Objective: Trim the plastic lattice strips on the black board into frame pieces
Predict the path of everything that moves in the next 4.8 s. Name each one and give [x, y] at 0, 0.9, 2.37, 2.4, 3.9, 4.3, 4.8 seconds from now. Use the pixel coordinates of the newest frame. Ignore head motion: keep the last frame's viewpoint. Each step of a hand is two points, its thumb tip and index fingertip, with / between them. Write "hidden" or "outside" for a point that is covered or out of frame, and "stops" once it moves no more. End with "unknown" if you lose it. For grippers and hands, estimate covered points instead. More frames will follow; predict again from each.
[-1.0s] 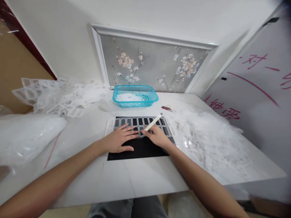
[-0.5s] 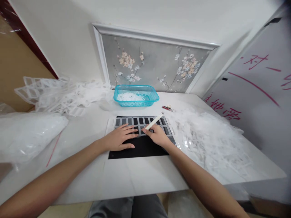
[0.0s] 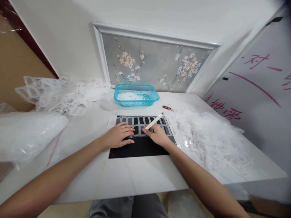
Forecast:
white craft knife: [154, 122] [154, 122] [153, 122] [153, 122] [153, 122] [162, 119] [153, 122]
right hand: [144, 129]/[144, 132] [144, 129]/[143, 132] [144, 129]/[143, 131] [144, 129]/[143, 131] [144, 129]/[143, 131] [149, 123]/[148, 124] [143, 130]/[143, 132]

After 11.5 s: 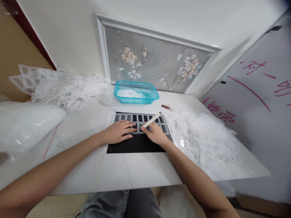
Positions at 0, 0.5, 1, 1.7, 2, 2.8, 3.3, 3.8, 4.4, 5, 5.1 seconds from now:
white craft knife: [151, 121] [152, 120] [152, 120] [152, 120] [152, 120] [153, 120] [153, 120] [148, 127] [181, 111] [161, 125] [161, 125]
left hand: [131, 136]/[137, 131] [131, 136]/[137, 131] [132, 137]/[137, 131] [131, 137]/[137, 131] [132, 136]/[137, 131] [131, 136]/[138, 133] [131, 137]/[139, 132] [131, 136]/[140, 132] [131, 136]/[139, 132] [140, 144]/[145, 134] [140, 144]/[145, 134]
right hand: [142, 127]/[143, 129] [143, 127]/[143, 130] [142, 127]/[143, 129] [142, 127]/[143, 130] [142, 127]/[143, 130] [143, 126]/[143, 128] [142, 128]/[142, 129] [143, 130]/[140, 131] [176, 112]/[174, 112] [151, 129]/[150, 130] [150, 129]/[150, 130]

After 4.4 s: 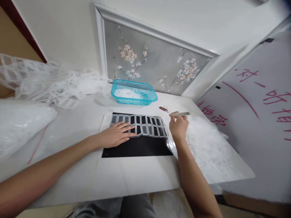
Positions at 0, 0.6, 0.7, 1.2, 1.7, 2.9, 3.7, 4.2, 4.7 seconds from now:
white craft knife: [179, 114] [159, 128] [159, 128] [151, 133] [178, 129] [164, 131] [161, 124] [141, 126] [131, 133]
left hand: [128, 139]/[136, 135] [137, 147]/[142, 137] [137, 147]/[142, 137] [137, 146]/[143, 136] [142, 148]/[146, 136] [146, 147]/[148, 136] [138, 153]/[137, 137] [128, 155]/[124, 140] [129, 154]/[126, 142]
right hand: [174, 116]/[171, 115] [148, 132]/[148, 132] [148, 132]/[147, 132] [150, 131]/[145, 130] [167, 128]/[166, 127] [153, 133]/[150, 133] [149, 127]/[148, 127] [128, 131]/[128, 131] [126, 133]/[122, 134]

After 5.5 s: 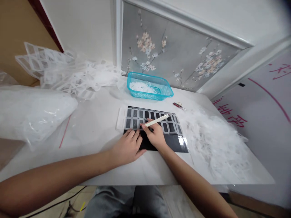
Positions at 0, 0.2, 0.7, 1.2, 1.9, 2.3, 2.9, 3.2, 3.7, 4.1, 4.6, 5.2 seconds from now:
white craft knife: [156, 121] [152, 125] [158, 122] [149, 128] [160, 109] [155, 111] [153, 111] [145, 117] [180, 106] [148, 111] [145, 111] [138, 115]
left hand: [145, 149]/[140, 137] [146, 149]/[141, 136] [145, 149]/[141, 137] [146, 149]/[141, 135] [139, 129]/[139, 121] [130, 120]/[129, 110] [127, 123]/[137, 118] [128, 123]/[137, 119] [126, 119]/[133, 118] [125, 119]/[132, 119] stops
right hand: [144, 125]/[141, 125] [142, 127]/[139, 127] [144, 126]/[142, 127] [146, 125]/[142, 125] [151, 111]/[149, 112] [144, 113]/[142, 111] [142, 115]/[140, 115] [143, 116]/[138, 116] [166, 104]/[161, 104] [135, 113]/[133, 115] [134, 114]/[132, 116] [136, 115]/[132, 115]

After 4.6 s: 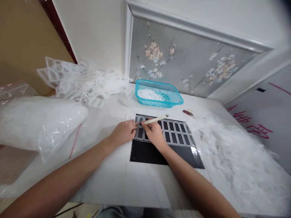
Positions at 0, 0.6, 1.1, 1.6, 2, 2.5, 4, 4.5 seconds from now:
white craft knife: [154, 120] [147, 124] [183, 118] [155, 128] [147, 135] [154, 129] [232, 129] [166, 129]
left hand: [133, 129]/[140, 128] [133, 129]/[139, 129] [133, 128]/[139, 127] [137, 136]/[142, 123] [139, 138]/[141, 120] [138, 137]/[141, 121] [137, 136]/[141, 121] [135, 131]/[139, 120]
right hand: [143, 123]/[140, 124] [145, 124]/[140, 124] [168, 118]/[164, 119] [142, 133]/[140, 134] [141, 136]/[138, 136] [141, 135]/[139, 136] [197, 126]/[196, 125] [157, 129]/[154, 130]

